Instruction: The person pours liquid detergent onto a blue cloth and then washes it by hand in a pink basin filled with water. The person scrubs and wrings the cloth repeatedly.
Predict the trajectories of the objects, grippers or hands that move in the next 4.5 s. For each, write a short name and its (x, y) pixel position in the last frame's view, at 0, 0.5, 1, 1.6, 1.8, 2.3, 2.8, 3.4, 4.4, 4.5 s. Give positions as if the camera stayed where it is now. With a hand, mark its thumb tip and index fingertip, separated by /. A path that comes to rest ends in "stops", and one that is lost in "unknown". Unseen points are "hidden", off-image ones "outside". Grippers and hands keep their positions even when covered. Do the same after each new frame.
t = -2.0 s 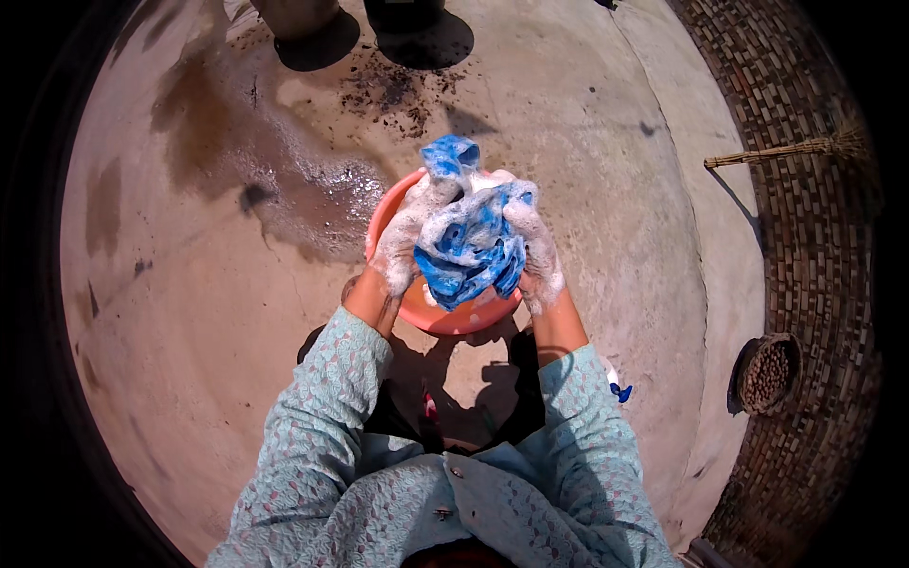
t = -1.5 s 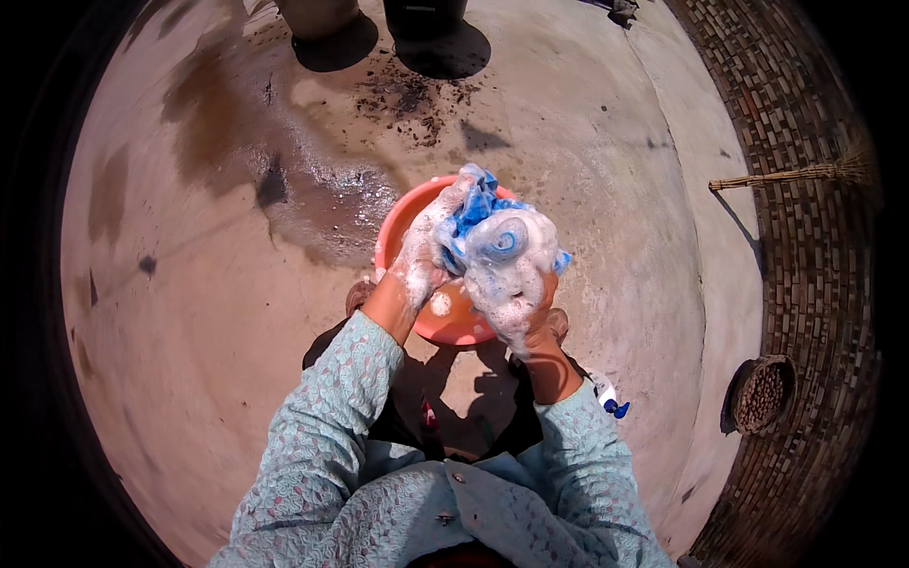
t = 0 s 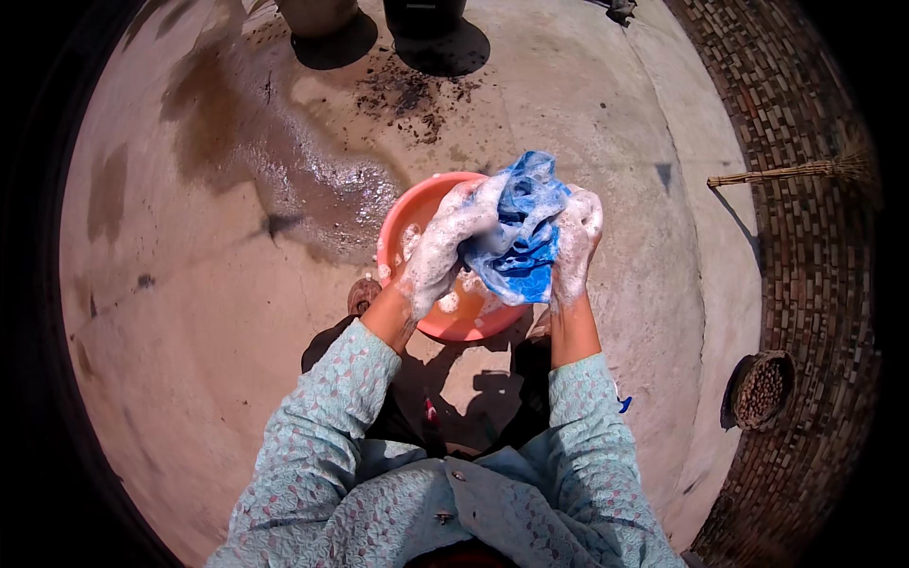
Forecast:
soapy blue cloth: (521, 230) (498, 290) (500, 301) (489, 269) (474, 260) (480, 295) (479, 308) (474, 262) (473, 237) (473, 242)
left hand: (490, 207)/(502, 183) (489, 264)/(487, 240) (469, 272)/(469, 261) (489, 245)/(487, 240) (480, 250)/(481, 243) (477, 261)/(480, 251) (482, 253)/(494, 244) (433, 218)/(453, 212) (434, 223)/(456, 211) (446, 227)/(464, 212)
right hand: (559, 197)/(568, 187) (537, 237)/(523, 235) (525, 252)/(524, 246) (500, 274)/(504, 257) (482, 255)/(488, 242) (490, 241)/(493, 232) (506, 241)/(511, 234) (562, 217)/(549, 204) (463, 277)/(487, 237) (479, 259)/(500, 228)

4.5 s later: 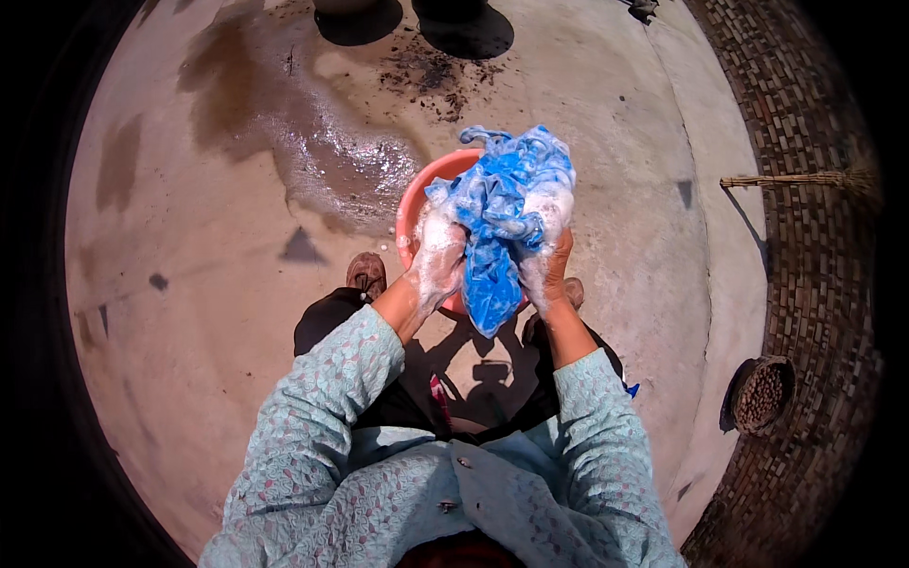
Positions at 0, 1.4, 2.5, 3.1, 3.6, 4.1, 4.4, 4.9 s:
soapy blue cloth: (500, 210) (488, 220) (475, 198) (504, 176) (502, 193) (490, 208) (490, 187) (488, 179)
left hand: (476, 193)/(492, 181) (482, 203)/(489, 197) (466, 192)/(477, 188) (432, 176)/(445, 157) (466, 175)/(485, 163) (504, 206)/(498, 176) (472, 211)/(480, 201) (459, 192)/(473, 188)
right hand: (505, 228)/(527, 199) (512, 199)/(525, 181) (470, 222)/(490, 205) (596, 200)/(590, 171) (520, 229)/(527, 205) (534, 196)/(548, 180) (461, 225)/(489, 206) (458, 222)/(473, 219)

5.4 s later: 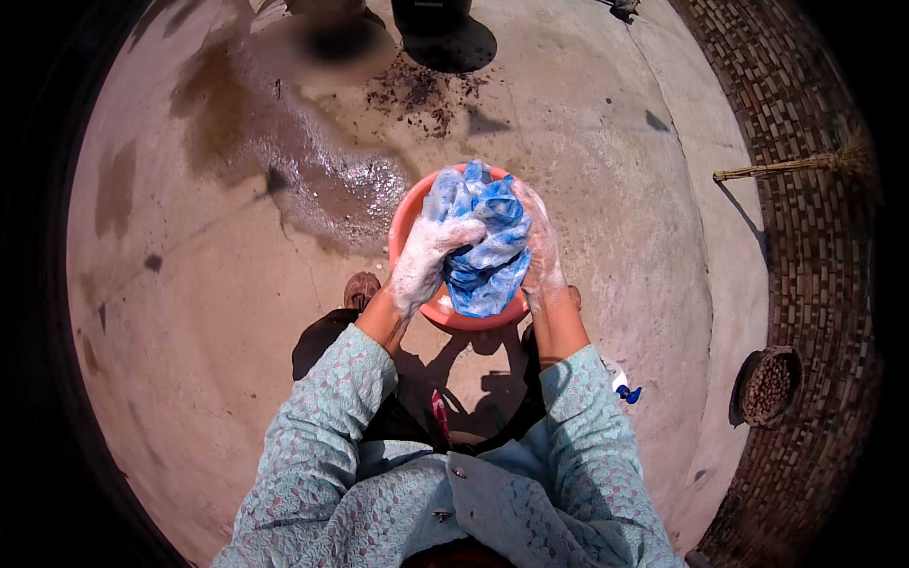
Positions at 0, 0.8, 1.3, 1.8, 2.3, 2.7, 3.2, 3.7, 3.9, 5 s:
soapy blue cloth: (483, 239) (464, 207) (483, 207) (461, 221) (470, 226) (494, 217) (454, 213) (441, 208) stops
left hand: (475, 225)/(470, 183) (464, 217)/(461, 194) (479, 222)/(478, 205) (449, 209)/(458, 198) (422, 199)/(445, 184) (494, 227)/(491, 212) (451, 226)/(448, 208) (427, 207)/(441, 198) (423, 203)/(439, 194) (421, 202)/(441, 191)
right hand: (526, 183)/(500, 183) (500, 207)/(493, 196) (502, 220)/(505, 202) (482, 216)/(499, 180) (552, 182)/(526, 172) (572, 188)/(582, 174) (522, 197)/(509, 181) (444, 246)/(465, 218) stops

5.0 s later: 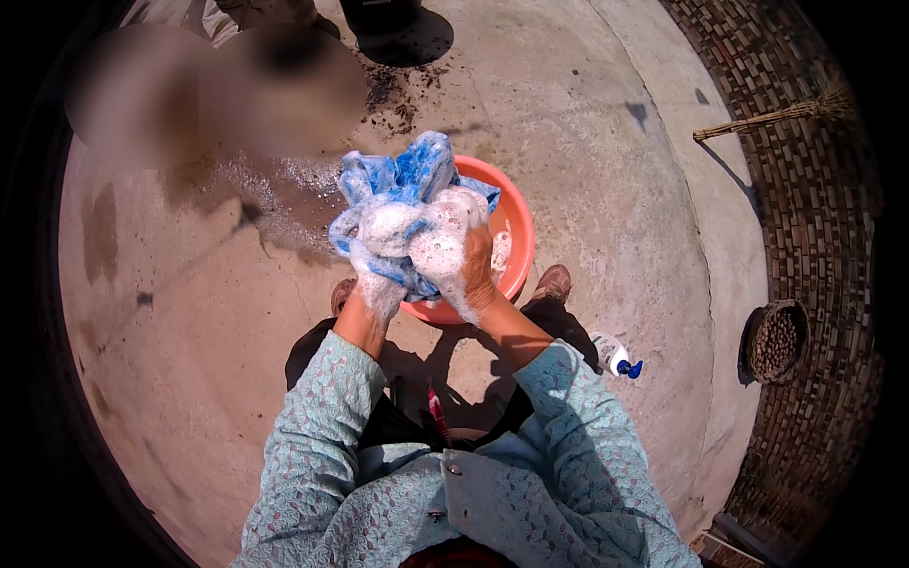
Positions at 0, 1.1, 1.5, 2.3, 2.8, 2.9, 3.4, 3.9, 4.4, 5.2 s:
soapy blue cloth: (402, 210) (397, 202) (400, 201) (398, 203) (398, 207) (398, 207) (399, 208) (432, 215) (438, 231) (415, 224)
right hand: (416, 243)/(428, 211) (407, 232)/(409, 228) (417, 234)/(417, 230) (408, 235)/(414, 224) (411, 240)/(421, 224) (412, 241)/(422, 223) (418, 246)/(431, 223) (484, 201)/(493, 181) (495, 192)/(501, 175) (421, 277)/(435, 237)

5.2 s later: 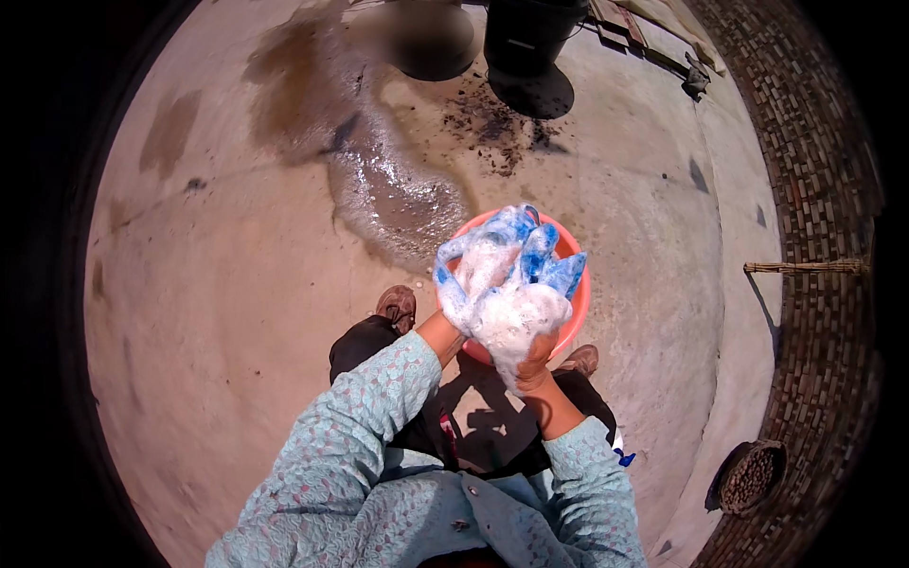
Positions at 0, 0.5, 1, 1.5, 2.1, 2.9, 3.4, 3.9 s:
soapy blue cloth: (511, 266) (503, 263) (501, 271) (503, 269) (503, 267) (513, 282) (497, 283) (526, 288)
left hand: (504, 265)/(514, 247) (508, 268)/(516, 245) (521, 276)/(529, 258) (510, 274)/(519, 258) (515, 275)/(520, 254) (512, 274)/(514, 249) (517, 273)/(523, 252) (511, 230)/(522, 217)
right hand: (504, 314)/(528, 285) (532, 313)/(543, 278) (504, 299)/(534, 271) (511, 292)/(534, 268) (524, 284)/(539, 267) (519, 279)/(536, 265) (499, 295)/(516, 282) (608, 252)/(590, 233)

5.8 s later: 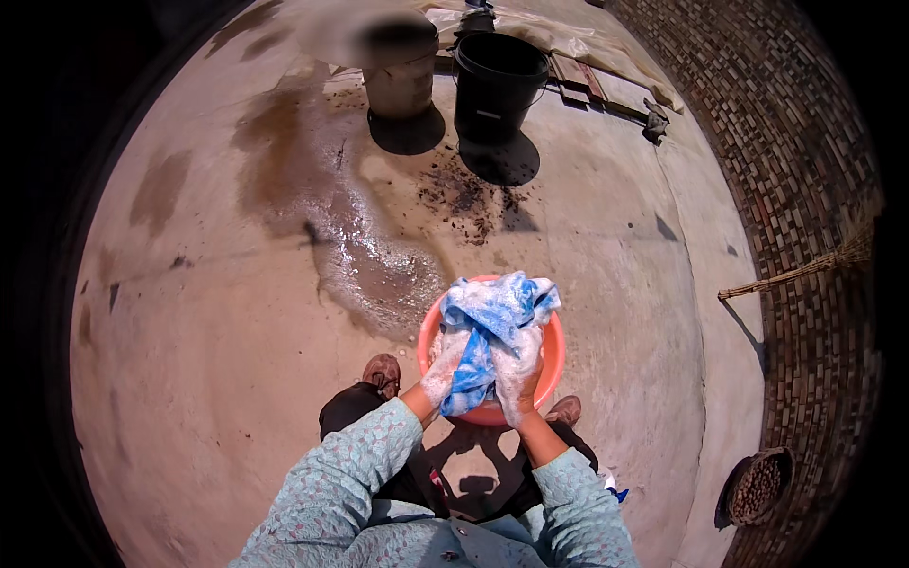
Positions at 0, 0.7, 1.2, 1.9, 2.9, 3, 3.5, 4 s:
soapy blue cloth: (490, 331) (523, 336) (504, 340) (509, 317) (502, 324) (494, 325) (525, 319) (523, 318)
left hand: (496, 331)/(493, 318) (525, 363)/(525, 334) (512, 342)/(507, 306) (489, 290)/(513, 295) (514, 328)/(511, 311) (500, 307)/(504, 303) (518, 332)/(511, 304) (512, 349)/(517, 330)
right hand: (491, 342)/(511, 321) (541, 332)/(533, 320) (528, 319)/(528, 300) (564, 317)/(552, 295) (543, 305)/(541, 300) (497, 329)/(521, 312) (583, 301)/(569, 288) (551, 307)/(548, 295)

